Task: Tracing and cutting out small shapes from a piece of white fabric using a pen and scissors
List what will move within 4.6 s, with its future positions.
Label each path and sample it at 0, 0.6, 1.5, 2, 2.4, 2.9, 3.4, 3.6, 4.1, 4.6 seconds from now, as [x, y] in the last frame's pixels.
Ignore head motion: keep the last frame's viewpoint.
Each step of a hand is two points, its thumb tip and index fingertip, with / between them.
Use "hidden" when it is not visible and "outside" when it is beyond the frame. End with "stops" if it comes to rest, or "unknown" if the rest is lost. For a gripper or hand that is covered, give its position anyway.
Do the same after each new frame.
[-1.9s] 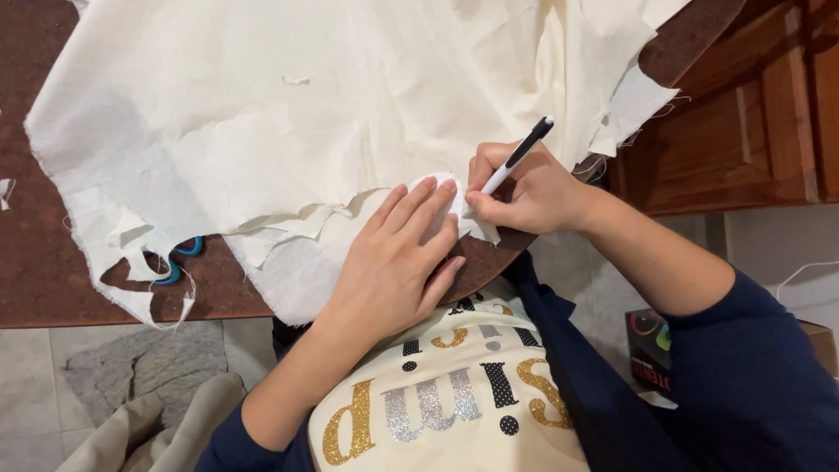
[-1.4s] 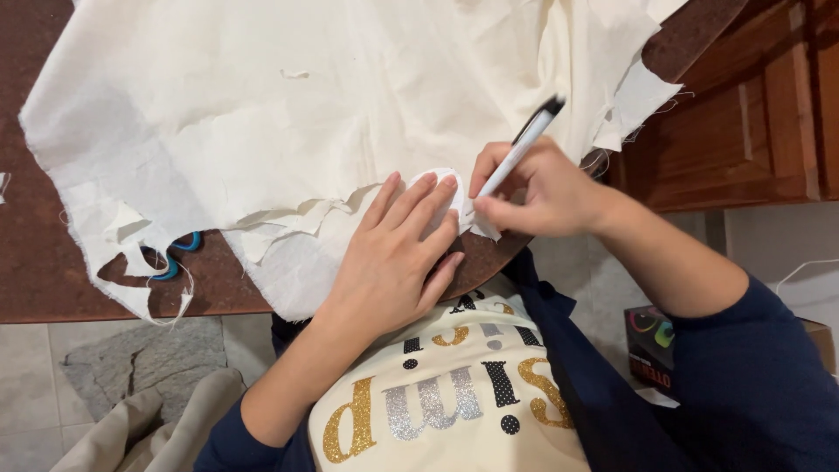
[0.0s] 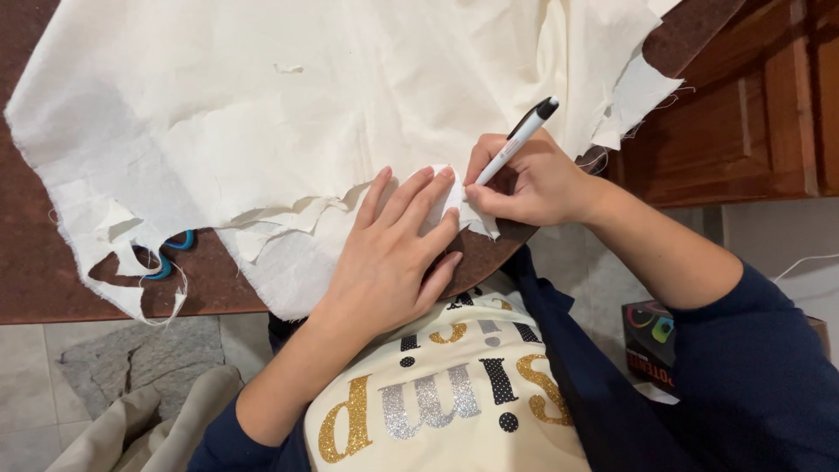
white and black pen: [511, 147] [513, 131] [498, 118] [499, 112] [485, 124] [476, 120] [487, 122] [505, 119] [507, 123] [449, 122]
left hand: [461, 254]/[456, 218] [461, 255]/[455, 217] [457, 255]/[450, 222] [464, 260]/[452, 221] [471, 267]/[451, 223] [468, 266]/[451, 218] [468, 266]/[451, 221] [469, 265]/[452, 224] [478, 265]/[453, 223] [499, 270]/[462, 232]
right hand: [469, 188]/[472, 188] [468, 166]/[471, 165] [461, 161]/[468, 164] [458, 149]/[463, 153] [432, 159]/[427, 153] [428, 154]/[426, 157] [443, 150]/[442, 157] [453, 148]/[455, 151] [453, 149]/[460, 153] [411, 177]/[413, 164]

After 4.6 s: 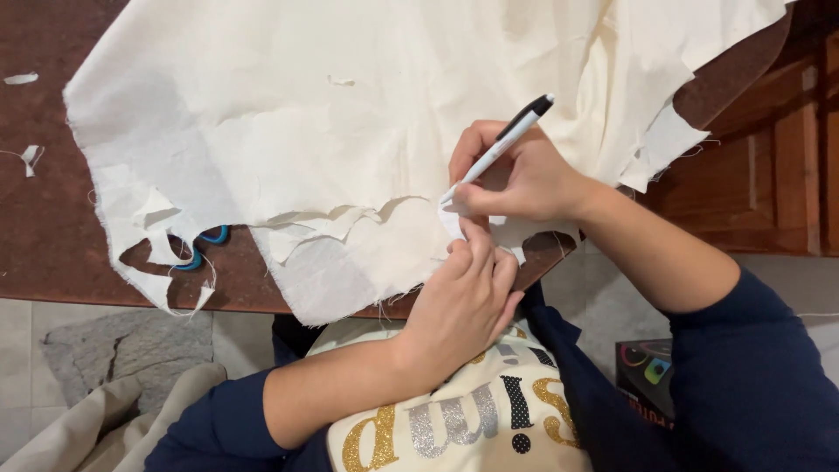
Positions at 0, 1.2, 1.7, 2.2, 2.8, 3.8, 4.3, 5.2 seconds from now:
white and black pen: [498, 148] [509, 172] [504, 183] [529, 176] [514, 196] [531, 206] [540, 198] [424, 135]
white paper petal template: [454, 219] [454, 219] [454, 219] [454, 219] [454, 219] [454, 219] [454, 219] [334, 195]
left hand: [524, 296]/[490, 254] [509, 306]/[477, 237] [503, 314]/[477, 255] [463, 300]/[474, 239] [415, 246]/[445, 217] [426, 267]/[459, 239] [429, 268]/[458, 239] [297, 244]/[295, 214]
right hand: [453, 196]/[457, 184] [460, 210]/[467, 200] [457, 216]/[461, 206] [475, 209]/[484, 195] [463, 226]/[464, 216] [482, 240]/[490, 235] [490, 234]/[500, 232] [417, 181]/[399, 77]

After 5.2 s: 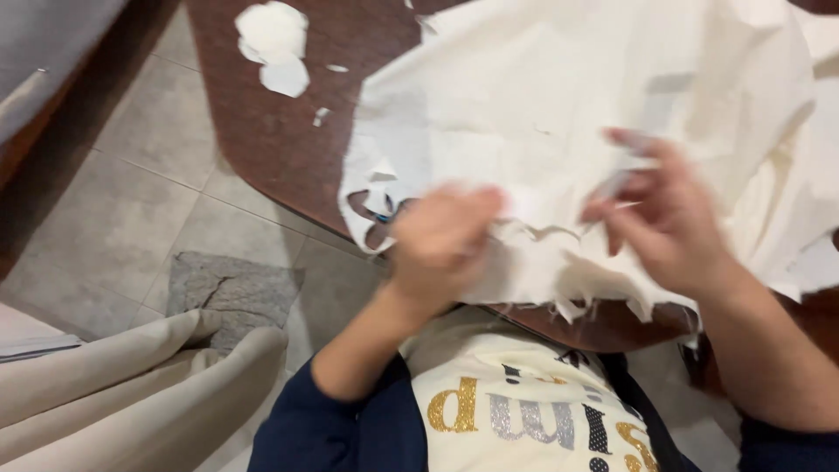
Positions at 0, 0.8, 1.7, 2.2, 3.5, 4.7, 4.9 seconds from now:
white and black pen: [619, 178] [308, 141] stops
white paper petal template: [516, 205] [278, 133] stops
blue-handled scissors: [385, 214] [402, 200] [516, 274] [647, 310] [783, 376] [664, 329] [663, 328]
large white fabric: [590, 157] [590, 157] [590, 157] [590, 157] [682, 164] [663, 171] [662, 170]
left hand: [488, 226]/[505, 202] [373, 215]/[379, 186] [450, 272]/[480, 259] [610, 294]/[600, 231] [716, 277]/[746, 214] [702, 280]/[727, 217] [703, 279]/[726, 216]
right hand: [594, 212]/[613, 135] [426, 222]/[430, 219] [550, 343]/[552, 322] [630, 303]/[652, 303] [775, 397]/[712, 378] [678, 350]/[629, 363] [676, 351]/[628, 365]

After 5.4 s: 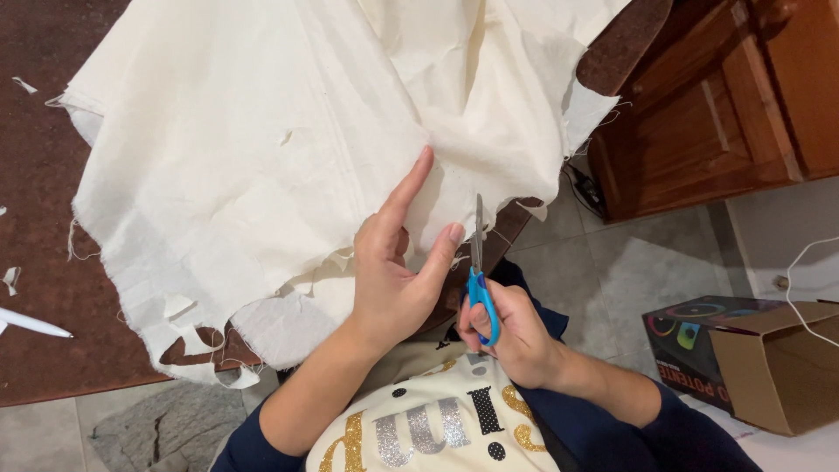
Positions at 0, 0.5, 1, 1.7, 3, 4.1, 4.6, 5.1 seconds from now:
blue-handled scissors: [477, 271] [477, 271] [477, 269] [477, 268] [441, 239] [432, 246] [438, 235] [440, 236]
large white fabric: [341, 152] [342, 152] [343, 153] [343, 153] [330, 137] [318, 134] [319, 134] [325, 134]
left hand: [454, 225]/[425, 156] [464, 234]/[431, 158] [464, 235]/[431, 160] [461, 240]/[431, 162] [422, 235]/[384, 148] [397, 233]/[366, 147] [407, 241]/[378, 150] [407, 240]/[375, 151]
right hand: [475, 308]/[467, 328] [476, 307]/[468, 328] [475, 306]/[470, 327] [477, 304]/[473, 325] [435, 269]/[420, 274] [428, 286]/[437, 291] [436, 269]/[430, 283] [437, 267]/[443, 289]

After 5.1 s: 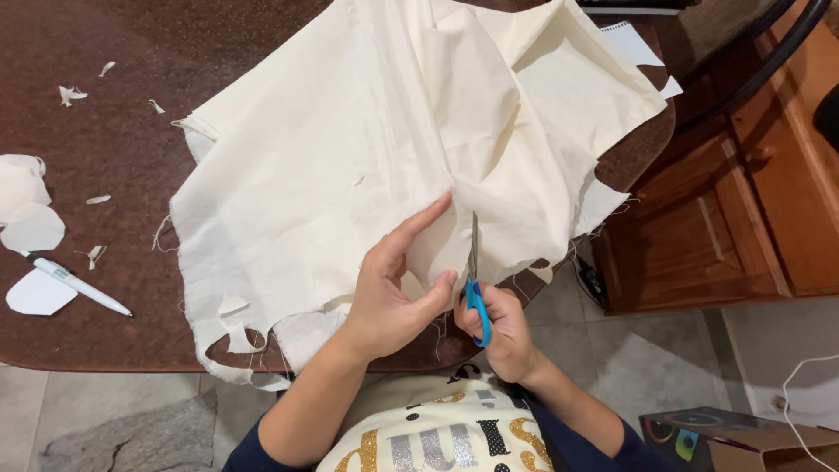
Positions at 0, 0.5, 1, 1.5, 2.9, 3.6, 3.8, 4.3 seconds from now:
blue-handled scissors: [472, 282] [466, 290] [467, 281] [471, 282] [469, 261] stops
large white fabric: [405, 181] [401, 183] [392, 185] [392, 184] [422, 172] [418, 170] [416, 168] [409, 169]
left hand: [453, 274]/[444, 198] [442, 256]/[432, 203] [449, 261]/[433, 195] [449, 261]/[424, 190] [453, 258]/[454, 179] [446, 249]/[446, 173] [442, 244]/[446, 176] [438, 231]/[441, 171]
right hand: [468, 307]/[466, 331] [461, 319]/[462, 335] [463, 309]/[452, 324] [465, 310]/[463, 333] [460, 282]/[450, 293] [455, 280]/[456, 301] [456, 282]/[459, 302] [459, 287]/[454, 301]

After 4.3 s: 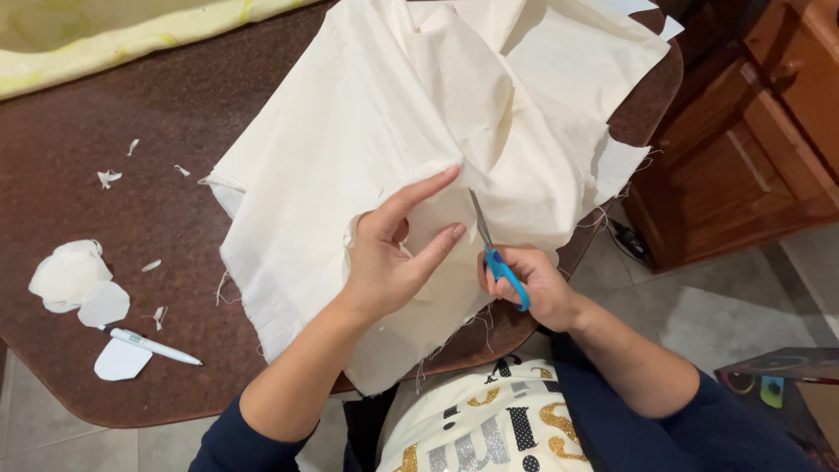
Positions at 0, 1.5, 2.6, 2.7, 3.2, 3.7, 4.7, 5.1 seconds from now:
blue-handled scissors: [492, 252] [499, 239] [515, 236] [519, 237] [507, 236] [500, 236] stops
large white fabric: [419, 173] [389, 187] [382, 188] [382, 187] [383, 188] [386, 188] [387, 181] [383, 181]
left hand: [460, 226]/[450, 168] [453, 238]/[435, 156] [453, 246]/[442, 162] [454, 247]/[443, 163] [456, 251]/[450, 168] [458, 253]/[452, 171] [447, 242]/[445, 194] [443, 242]/[446, 196]
right hand: [493, 276]/[492, 290] [511, 267]/[531, 274] [534, 266]/[557, 269] [539, 266]/[571, 261] [528, 267]/[561, 258] [522, 267]/[554, 261] [516, 260]/[546, 254] [522, 259]/[556, 248]

